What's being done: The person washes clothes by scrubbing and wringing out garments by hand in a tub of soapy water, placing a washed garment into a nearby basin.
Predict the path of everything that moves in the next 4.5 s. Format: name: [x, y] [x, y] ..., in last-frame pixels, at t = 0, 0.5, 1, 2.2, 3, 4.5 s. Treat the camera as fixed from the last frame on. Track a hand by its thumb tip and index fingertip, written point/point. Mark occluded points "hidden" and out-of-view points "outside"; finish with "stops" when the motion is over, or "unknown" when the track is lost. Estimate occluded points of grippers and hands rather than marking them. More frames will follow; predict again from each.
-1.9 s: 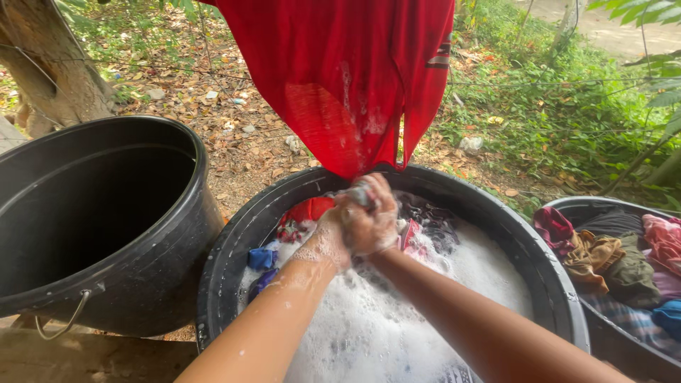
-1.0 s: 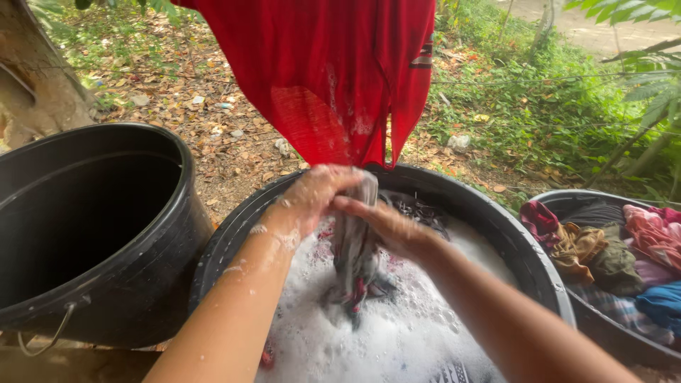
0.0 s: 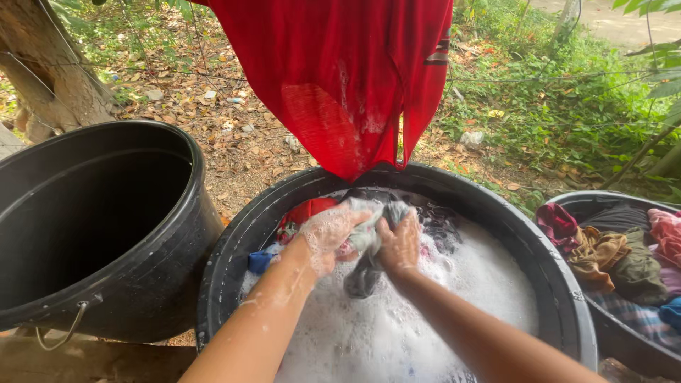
small grey garment with red floral print: [370, 239] [358, 214] [365, 198] [389, 206] [363, 202] [336, 208]
left hand: [365, 208]/[372, 210] [332, 170]/[344, 181] [363, 206]/[374, 214] [352, 181]/[350, 184] [365, 201]/[380, 215] [334, 246]/[342, 226]
right hand: [380, 223]/[389, 200] [345, 254]/[346, 224] [339, 198]/[345, 192] [414, 163]/[413, 147] [343, 204]/[336, 200] [334, 211]/[342, 199]

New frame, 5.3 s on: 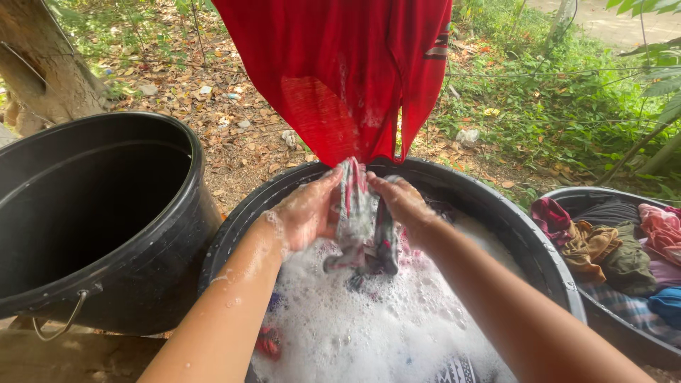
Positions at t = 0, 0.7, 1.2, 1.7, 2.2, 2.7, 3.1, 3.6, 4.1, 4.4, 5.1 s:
small grey garment with red floral print: [362, 221] [365, 276] [344, 205] [367, 213] [359, 225] [370, 239] [364, 209] [359, 271] [366, 290] [366, 228] [368, 230]
left hand: [341, 170]/[363, 183] [361, 261]/[359, 269] [333, 184]/[353, 191] [350, 202]/[362, 213] [303, 177]/[335, 193] [338, 168]/[352, 192] [361, 201]/[378, 206] [352, 207]/[368, 207] [355, 274]/[357, 278] [344, 185]/[367, 193] [364, 189]/[383, 188]
right hand: [371, 174]/[369, 196] [402, 238]/[403, 202] [324, 202]/[346, 196] [346, 222]/[349, 210] [372, 179]/[355, 194] [374, 226]/[376, 221] [337, 195]/[354, 203] [352, 201]/[373, 190] [372, 266]/[380, 264] [376, 171]/[370, 174] [353, 165]/[367, 188]

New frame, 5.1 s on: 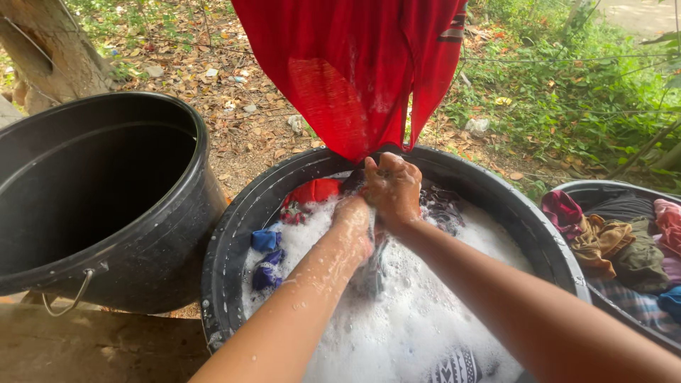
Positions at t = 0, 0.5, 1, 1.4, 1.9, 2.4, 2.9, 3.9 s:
small grey garment with red floral print: [370, 223] [381, 231] [378, 217] [347, 183] [352, 185] [369, 218] [361, 212] [360, 215]
left hand: [367, 181]/[386, 180] [378, 171]/[388, 182] [337, 173]/[344, 183] [310, 127]/[332, 138] [356, 178]/[369, 178] [387, 170]/[395, 175] [356, 145]/[359, 158] [335, 166]/[347, 167]
right hand: [357, 155]/[371, 180] [390, 170]/[398, 180] [405, 170]/[405, 170] [362, 228]/[365, 219] [351, 181]/[358, 178] [407, 152]/[387, 173] [383, 181]/[374, 203] [370, 243]/[369, 221]

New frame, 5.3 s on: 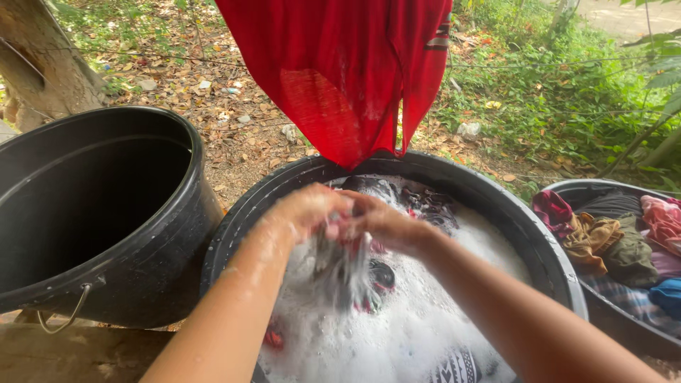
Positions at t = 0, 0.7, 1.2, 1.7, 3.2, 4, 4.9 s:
small grey garment with red floral print: [346, 261] [358, 195] [357, 260] [373, 231] [385, 259] [347, 199] [378, 200]
left hand: [342, 200]/[347, 205] [365, 199]/[372, 201] [345, 207]/[353, 202] [363, 171]/[371, 179] [377, 234]/[370, 244] [363, 193]/[375, 193] [342, 174]/[353, 180]
right hand: [342, 235]/[333, 206] [344, 200]/[346, 198] [406, 250]/[402, 255] [379, 225]/[370, 213] [396, 230]/[391, 200] [345, 207]/[357, 199] [358, 190]/[361, 190]

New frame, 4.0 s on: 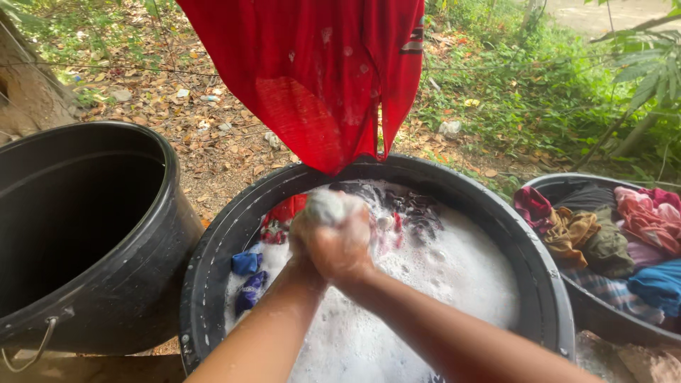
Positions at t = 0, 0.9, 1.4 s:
small grey garment with red floral print: [328, 209] [358, 209] [341, 208]
left hand: [343, 202]/[355, 201] [321, 184]/[333, 189] [348, 189]/[364, 197]
right hand: [326, 217]/[338, 207] [336, 201]/[340, 200] [367, 189]/[344, 188]

